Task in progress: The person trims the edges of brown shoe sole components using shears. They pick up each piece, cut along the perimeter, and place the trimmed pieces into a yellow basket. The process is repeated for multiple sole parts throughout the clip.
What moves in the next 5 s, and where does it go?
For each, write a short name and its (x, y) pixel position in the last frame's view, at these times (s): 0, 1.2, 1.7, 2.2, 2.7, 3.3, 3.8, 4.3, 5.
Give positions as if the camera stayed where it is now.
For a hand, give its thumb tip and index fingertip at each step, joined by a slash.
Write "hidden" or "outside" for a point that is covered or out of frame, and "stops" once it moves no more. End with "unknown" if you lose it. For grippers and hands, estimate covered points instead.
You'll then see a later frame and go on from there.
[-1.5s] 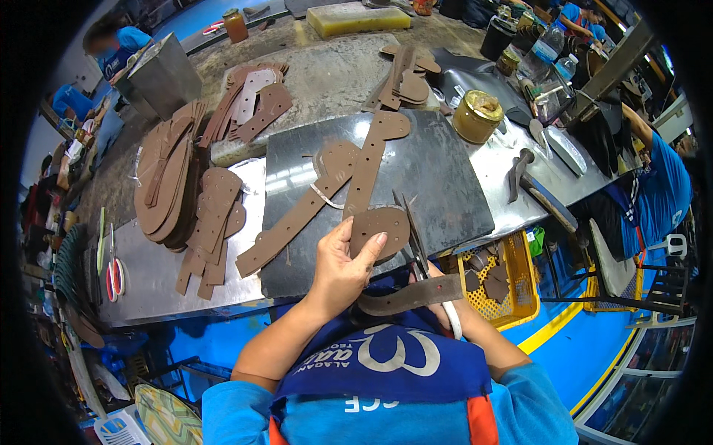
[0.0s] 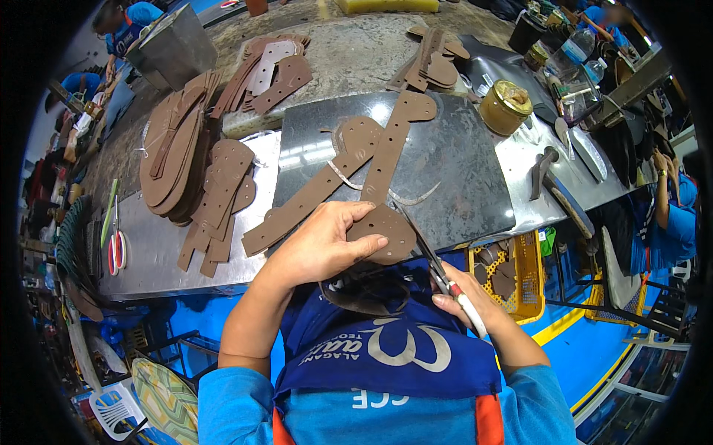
red and white handled shears: (437, 267) (435, 273) (444, 255) (441, 256) (435, 257) (443, 257) (445, 260) (450, 254) (451, 252)
brown perforated strap piece with rounded end: (377, 243) (373, 243) (377, 176) (390, 157) stops
brown perforated strap piece with rounded end: (315, 191) (315, 191) (315, 191) (360, 138) (335, 144) (386, 211) (405, 218) (412, 219) (411, 215)
left hand: (384, 244)/(385, 233) (381, 246)/(383, 234) (416, 139)/(402, 98) (360, 162)/(344, 117) (337, 135)/(327, 115) (386, 195)/(386, 176) (402, 210)/(405, 184) (406, 210)/(405, 189) (406, 207)/(406, 182)
right hand: (426, 300)/(436, 282) (427, 301)/(434, 297) (438, 274)/(433, 282) (420, 282)/(424, 283) (419, 287)/(426, 286) (442, 287)/(421, 275) (449, 284)/(420, 280) (457, 278)/(427, 273) (443, 277)/(434, 268)

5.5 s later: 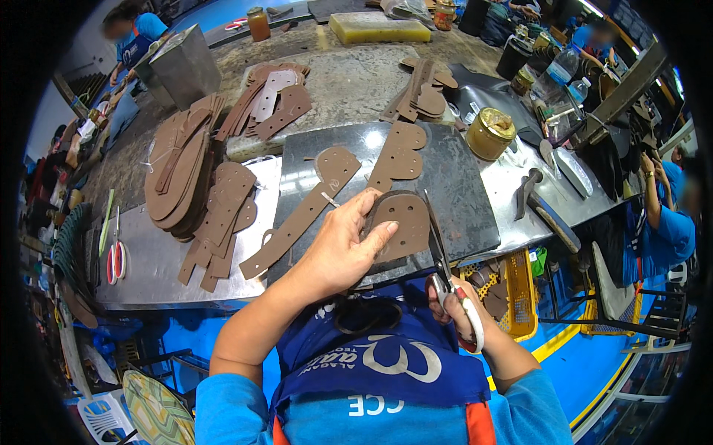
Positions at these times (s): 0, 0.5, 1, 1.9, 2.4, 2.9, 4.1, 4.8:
red and white handled shears: (444, 270) (449, 266) (450, 265) (446, 279) (452, 283) (445, 274) (446, 275) (437, 282)
brown perforated strap piece with rounded end: (396, 231) (400, 236) (396, 243) (377, 259) (378, 241) (401, 216) (397, 235) (383, 238)
left hand: (392, 227)/(392, 204) (402, 229)/(401, 213) (399, 240)/(400, 224) (375, 254)/(368, 241) (358, 228)/(334, 217) (409, 212)/(379, 191) (412, 240)/(376, 213) (393, 242)/(372, 207)
right hand: (446, 300)/(432, 296) (455, 289)/(434, 293) (457, 293)/(440, 288) (442, 312)/(449, 300) (440, 313)/(456, 296) (453, 291)/(424, 301) (437, 302)/(431, 296) (432, 316)/(440, 309)

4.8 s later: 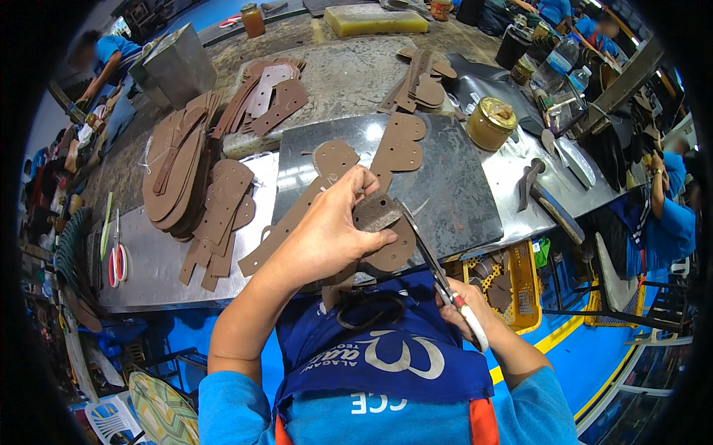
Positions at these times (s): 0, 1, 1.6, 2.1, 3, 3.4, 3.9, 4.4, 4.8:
brown perforated strap piece with rounded end: (382, 234) (398, 242) (380, 180) stops
brown perforated strap piece with rounded end: (300, 207) (300, 207) (328, 169) (339, 156) (399, 218) (403, 220) (408, 229) (406, 229) (398, 226)
left hand: (393, 237)/(371, 201) (406, 232)/(386, 208) (340, 181)/(307, 169) (347, 173)/(345, 161) (405, 214)/(412, 208) (406, 216)/(413, 210) (414, 229)/(418, 222) (408, 230)/(413, 223) (396, 212)/(412, 214)
right hand: (435, 311)/(443, 303) (435, 297)/(434, 307) (446, 283)/(433, 298) (427, 297)/(424, 300) (445, 298)/(416, 289) (452, 295)/(417, 284) (460, 294)/(420, 288) (456, 295)/(429, 296) (444, 293)/(429, 301)

